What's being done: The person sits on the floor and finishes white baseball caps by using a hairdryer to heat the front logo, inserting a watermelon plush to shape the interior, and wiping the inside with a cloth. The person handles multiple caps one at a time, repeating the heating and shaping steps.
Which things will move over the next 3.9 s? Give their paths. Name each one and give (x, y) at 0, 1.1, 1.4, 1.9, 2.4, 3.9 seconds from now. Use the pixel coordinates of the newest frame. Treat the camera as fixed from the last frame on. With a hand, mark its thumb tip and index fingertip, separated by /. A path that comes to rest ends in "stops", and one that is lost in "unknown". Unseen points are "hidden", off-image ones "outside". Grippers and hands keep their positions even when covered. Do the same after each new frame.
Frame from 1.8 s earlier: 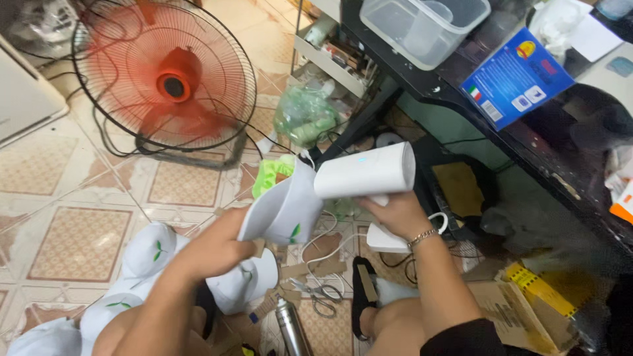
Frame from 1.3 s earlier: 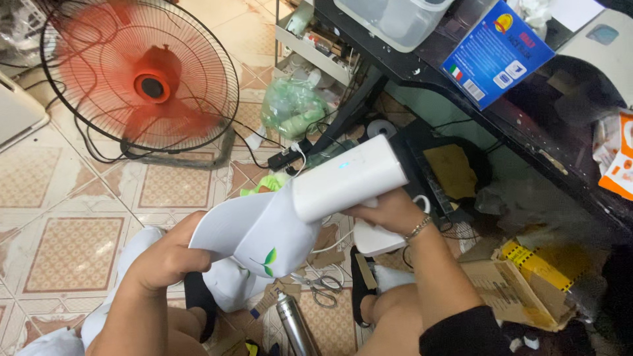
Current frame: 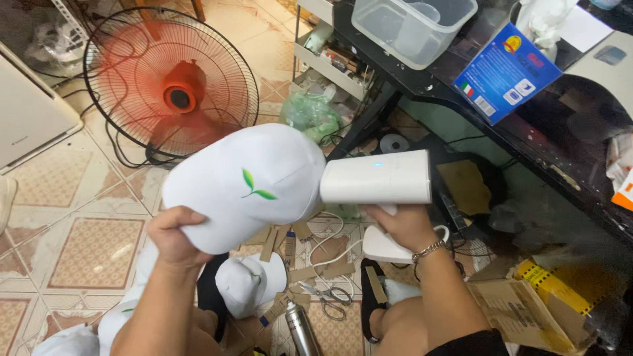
white baseball cap with green sprout logo: (247, 186) (263, 180) (261, 175) (258, 176) (260, 174) (259, 198)
white handheld steamer-style dryer: (378, 190) (390, 189) (385, 192) (372, 196) (361, 203) (406, 201)
left hand: (194, 217)/(218, 182) (203, 222)/(234, 180) (201, 218)/(234, 174) (209, 221)/(236, 175) (216, 220)/(245, 178) (190, 234)/(218, 200)
right hand: (363, 214)/(368, 193) (365, 206)/(369, 199) (362, 208)/(364, 204) (348, 206)/(351, 201) (344, 212)/(350, 198) (388, 214)/(389, 198)

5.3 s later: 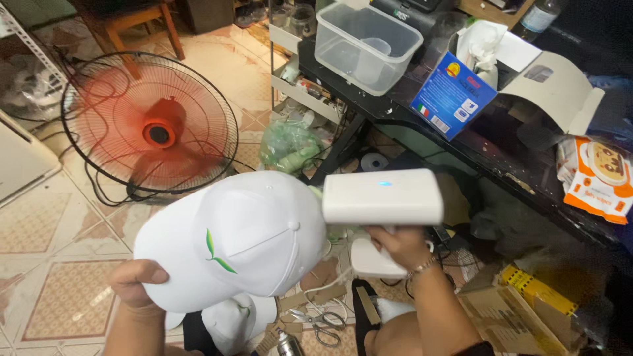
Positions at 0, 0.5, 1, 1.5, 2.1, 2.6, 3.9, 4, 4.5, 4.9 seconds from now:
white baseball cap with green sprout logo: (237, 237) (231, 219) (246, 203) (241, 209) (236, 206) (220, 207) (234, 204) (235, 206) (212, 194) (233, 198)
white handheld steamer-style dryer: (383, 208) (374, 232) (358, 218) (315, 239) (329, 230) (326, 243) (302, 287) stops
metal aerosol spray can: (288, 345) (288, 345) (288, 345) (288, 345) (288, 345) (288, 345) outside (298, 349) (282, 334) outside
left hand: (154, 270)/(179, 242) (151, 261)/(182, 213) (195, 249)/(223, 205) (249, 253)/(257, 236) (248, 253)/(253, 248) (227, 249)/(227, 230) (230, 233)/(234, 220) (230, 234)/(235, 220) (224, 231)/(218, 206) (231, 233)/(228, 198)
right hand: (366, 228)/(366, 219) (356, 245)/(358, 237) (340, 234)/(342, 231) (304, 243)/(312, 227) (312, 235)/(316, 236) (315, 244)/(321, 243) (283, 355)/(299, 321) (281, 342)/(295, 309) (319, 300)/(317, 250) (371, 259)/(367, 233)

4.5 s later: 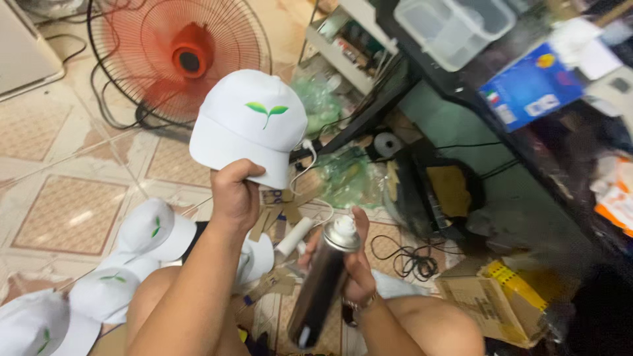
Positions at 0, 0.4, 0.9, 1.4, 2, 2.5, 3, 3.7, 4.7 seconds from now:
white baseball cap with green sprout logo: (249, 127) (273, 135) (292, 137) (298, 139) (300, 137) (306, 141) (314, 141) (312, 137) (275, 143)
metal aerosol spray can: (322, 282) (315, 317) (393, 207) (396, 182) (406, 182) (391, 199) (401, 183) (383, 193) (290, 292)
left hand: (256, 169)/(252, 140) (265, 172)/(266, 134) (275, 179)/(279, 138) (281, 180)/(288, 139) (282, 187)/(288, 148) (285, 196)/(290, 154) (303, 201)/(301, 167) (308, 197)/(304, 168) (270, 157)/(269, 133)
right hand: (351, 256)/(349, 207) (398, 226)/(394, 200) (359, 177)/(394, 147) (352, 172)/(380, 147) (354, 175)/(381, 153) (359, 171)/(386, 143) (359, 170)/(390, 143) (353, 182)/(381, 157) (278, 258)/(286, 238)

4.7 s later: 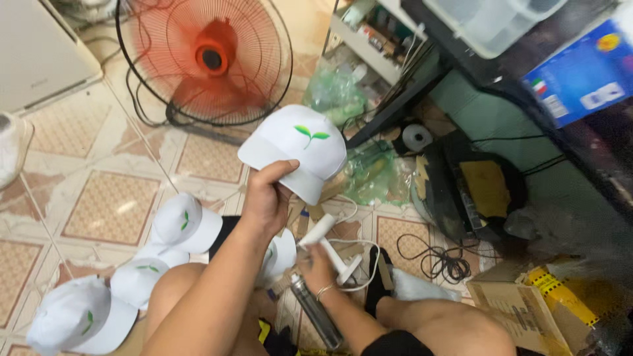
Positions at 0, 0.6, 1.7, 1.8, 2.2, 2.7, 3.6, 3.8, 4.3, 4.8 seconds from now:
white baseball cap with green sprout logo: (297, 150) outside outside outside (422, 297) (348, 259) (261, 192) (264, 198) (282, 202) (275, 195)
bunch of green and tan cloths: hidden (307, 308) outside outside outside (268, 320) stops
left hand: (292, 164)/(291, 139) outside outside outside outside (335, 349)/(339, 339) (272, 222)/(266, 218) (281, 227)/(265, 221) (297, 240)/(272, 236) (290, 231)/(270, 229)
right hand: (298, 263)/(307, 244) outside/(455, 331) outside outside (490, 335)/(484, 321) (399, 297)/(399, 281) (285, 313)/(284, 303) (314, 292)/(318, 283) (325, 251)/(314, 250) (384, 238)/(384, 241)

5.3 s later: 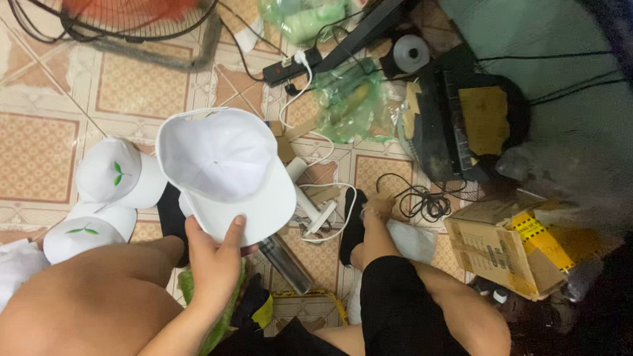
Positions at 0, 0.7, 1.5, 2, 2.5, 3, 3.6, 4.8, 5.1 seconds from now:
white baseball cap with green sprout logo: (226, 173) (295, 246) outside outside outside outside outside outside outside
cardboard strip with blue print: (384, 201) (546, 345) outside outside outside outside outside outside outside
left hand: (238, 218)/(217, 213) (270, 313)/(248, 276) outside outside outside outside outside outside outside
right hand: (371, 188)/(374, 189) (523, 301)/(531, 262) outside outside outside outside/(302, 355) outside outside outside/(359, 336)

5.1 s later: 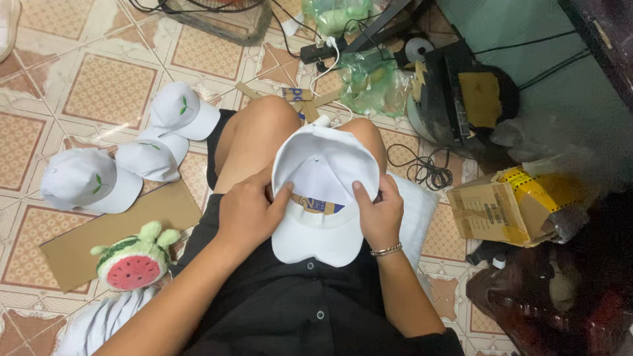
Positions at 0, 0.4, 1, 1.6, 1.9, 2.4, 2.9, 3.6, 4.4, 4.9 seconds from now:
white baseball cap with green sprout logo: (321, 195) (315, 206) (318, 211) (320, 205) (304, 206) (262, 201) (265, 246) (288, 242) (125, 139) (78, 139)
cardboard strip with blue print: (316, 205) (305, 206) (320, 211) (334, 207) hidden hidden hidden hidden hidden hidden
left hand: (287, 191)/(282, 172) (267, 194)/(285, 169) (282, 230)/(311, 196) (328, 244)/(321, 205) (341, 274)/(323, 204) (241, 252)/(251, 198) (177, 233)/(252, 216) (243, 264)/(281, 237) (110, 181)/(123, 156) (75, 159)/(75, 152)
right hand: (354, 187)/(364, 176) (363, 205)/(347, 195) (377, 217)/(360, 214) (344, 216)/(381, 182) (338, 227)/(368, 185) (343, 210)/(347, 176) (339, 194)/(309, 185) (363, 193)/(333, 188) (391, 151)/(371, 138) (385, 160)/(378, 156)

